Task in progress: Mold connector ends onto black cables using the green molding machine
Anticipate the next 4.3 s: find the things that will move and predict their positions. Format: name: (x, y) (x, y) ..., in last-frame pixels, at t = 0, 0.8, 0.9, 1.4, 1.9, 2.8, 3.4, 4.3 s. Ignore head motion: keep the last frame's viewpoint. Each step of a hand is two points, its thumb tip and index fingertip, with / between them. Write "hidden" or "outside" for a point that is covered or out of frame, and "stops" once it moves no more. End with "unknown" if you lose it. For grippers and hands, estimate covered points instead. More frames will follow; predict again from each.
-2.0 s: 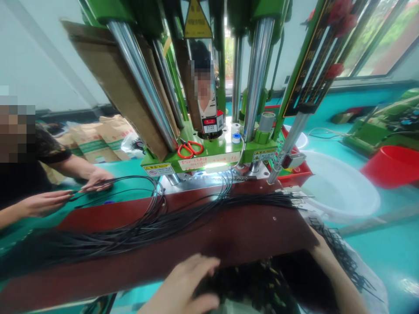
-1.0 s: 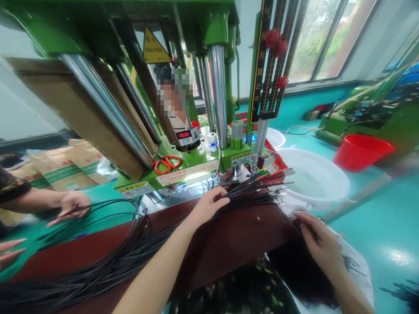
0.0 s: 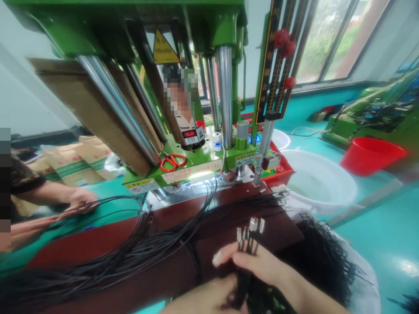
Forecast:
bunch of black cables with metal connectors: (244, 270) (280, 213) (284, 211) (307, 212) (287, 237) (225, 235) (232, 246) (235, 243)
metal connector holder bar: hidden hidden hidden hidden hidden (229, 180) (237, 201) (250, 196)
left hand: (250, 307)/(252, 293) (287, 214)/(284, 224) (292, 214)/(288, 221) (312, 208)/(313, 218) (295, 231)/(298, 241) (227, 212)/(229, 218) (244, 220)/(239, 222) (237, 207)/(238, 215)
right hand: (236, 253)/(224, 258) (304, 202)/(293, 192) (308, 204)/(297, 192) (316, 208)/(306, 190) (290, 207)/(275, 193) (236, 184)/(231, 183) (253, 216)/(247, 213) (259, 209)/(255, 201)

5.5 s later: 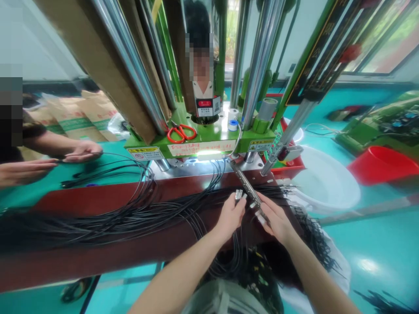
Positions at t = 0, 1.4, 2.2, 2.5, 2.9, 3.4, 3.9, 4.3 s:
bunch of black cables with metal connectors: (237, 234) (235, 231) (235, 230) (233, 230) (234, 234) (232, 236) (245, 219) (230, 209)
metal connector holder bar: (249, 188) (244, 195) (242, 197) (241, 200) (242, 200) (238, 203) (258, 191) (227, 179)
left hand: (246, 197)/(241, 203) (242, 195)/(237, 206) (234, 193)/(233, 207) (234, 194)/(231, 208) (228, 192)/(228, 213) (227, 196)/(218, 214) (216, 199)/(219, 201) (198, 195)/(200, 201)
right hand: (260, 201)/(254, 193) (256, 207)/(250, 197) (256, 208)/(248, 198) (255, 210)/(247, 200) (257, 209)/(248, 201) (256, 215)/(246, 203) (273, 204)/(268, 196) (245, 181)/(238, 181)

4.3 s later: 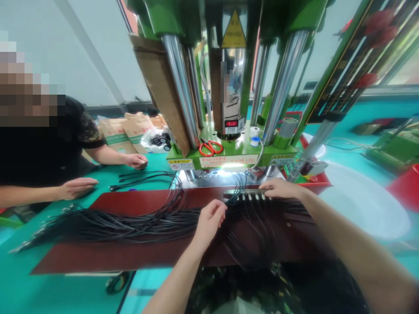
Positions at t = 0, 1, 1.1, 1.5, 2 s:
left hand: (225, 205)/(226, 210) (242, 174)/(246, 173) (243, 175)/(246, 175) (241, 173)/(241, 175) (241, 172)/(241, 173)
right hand: (267, 195)/(260, 194) (264, 186)/(257, 187) stops

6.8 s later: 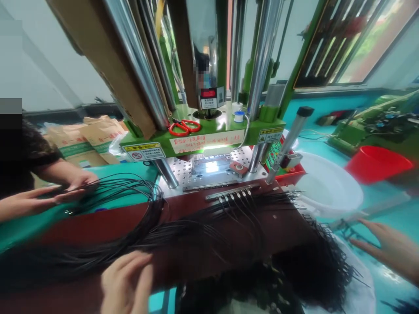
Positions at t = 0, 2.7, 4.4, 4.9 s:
bunch of black cables with metal connectors: (241, 216) (226, 178) (224, 182) (224, 182)
metal connector holder bar: (232, 191) (216, 162) hidden hidden
right hand: (350, 237)/(350, 221) (226, 158)/(225, 158) unknown

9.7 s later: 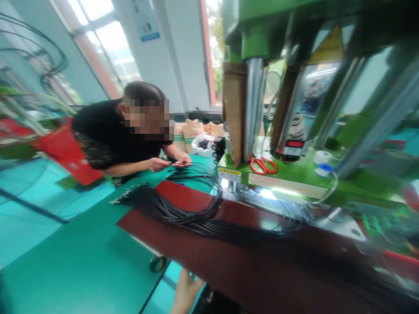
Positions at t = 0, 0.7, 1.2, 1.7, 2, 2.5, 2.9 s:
metal connector holder bar: hidden hidden hidden (284, 219) (307, 231) (330, 240) (330, 240)
left hand: (205, 270)/(197, 260) outside/(223, 298) (292, 288)/(287, 259) (283, 282)/(288, 265) (313, 281)/(314, 257) (316, 263)/(314, 261) (326, 269)/(328, 268)

